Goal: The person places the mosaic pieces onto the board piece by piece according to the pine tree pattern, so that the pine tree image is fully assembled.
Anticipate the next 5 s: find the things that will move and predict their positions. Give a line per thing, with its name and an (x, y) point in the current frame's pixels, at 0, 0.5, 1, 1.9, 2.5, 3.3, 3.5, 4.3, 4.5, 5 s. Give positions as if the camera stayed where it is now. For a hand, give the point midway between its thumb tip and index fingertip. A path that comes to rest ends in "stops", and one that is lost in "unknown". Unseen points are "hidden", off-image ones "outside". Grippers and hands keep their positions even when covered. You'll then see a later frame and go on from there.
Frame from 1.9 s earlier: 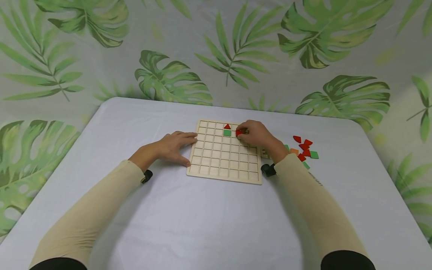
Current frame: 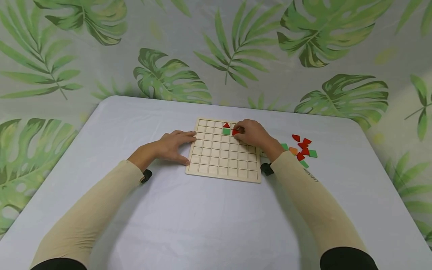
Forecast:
right hand: (237, 133) (237, 133) (237, 133) (256, 122) (293, 125) (299, 137) stops

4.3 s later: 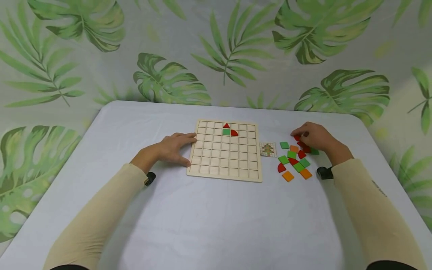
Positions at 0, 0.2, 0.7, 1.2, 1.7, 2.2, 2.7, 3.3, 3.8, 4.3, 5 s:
red quarter-circle tile: (297, 137) (296, 137) (295, 136) (295, 135) (298, 132) (293, 130) (279, 127) (260, 127) (242, 128) (225, 130) (217, 132)
right hand: (298, 137) (296, 137) (297, 136) (297, 136) (301, 133) (294, 131) (282, 128) (264, 127) (245, 128) (229, 131) (221, 132)

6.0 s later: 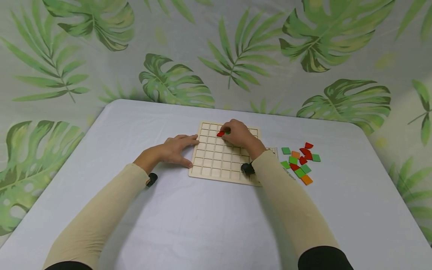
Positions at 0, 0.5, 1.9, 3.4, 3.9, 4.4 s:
orange square tile: (296, 154) (296, 154) (296, 154) (295, 154) (295, 153) (299, 146)
right hand: (224, 135) (225, 132) (295, 125) (296, 154) (295, 153) (299, 147)

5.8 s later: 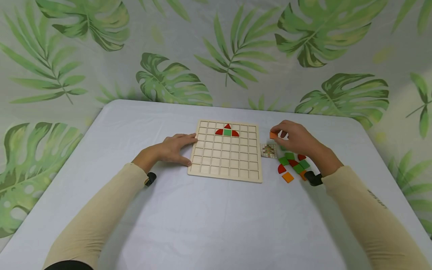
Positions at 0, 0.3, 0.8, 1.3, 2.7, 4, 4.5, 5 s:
orange square tile: (273, 136) (263, 137) (237, 137) (227, 139) stops
right hand: (275, 137) (264, 138) (238, 138) (230, 140) (229, 140) (283, 131) (306, 141) (294, 146)

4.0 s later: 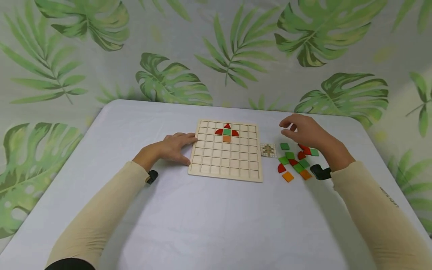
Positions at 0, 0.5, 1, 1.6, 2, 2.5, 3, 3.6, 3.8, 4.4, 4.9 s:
green square tile: (285, 146) (285, 146) (285, 146) (285, 146) (287, 144) (286, 140) (281, 136) (271, 131) (265, 129) (240, 137) (236, 139)
right hand: (282, 131) (306, 141) (293, 146) (287, 147) (288, 145) (288, 142) (283, 137) (273, 133) (267, 132) (242, 138) (238, 140)

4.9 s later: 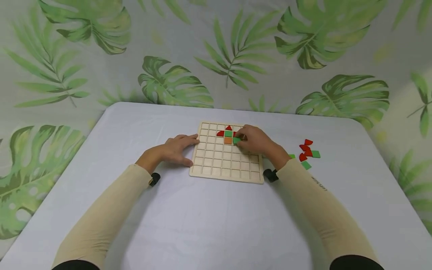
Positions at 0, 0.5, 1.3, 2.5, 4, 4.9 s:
right hand: (239, 141) (239, 142) (239, 142) (276, 131) (305, 167) (314, 160)

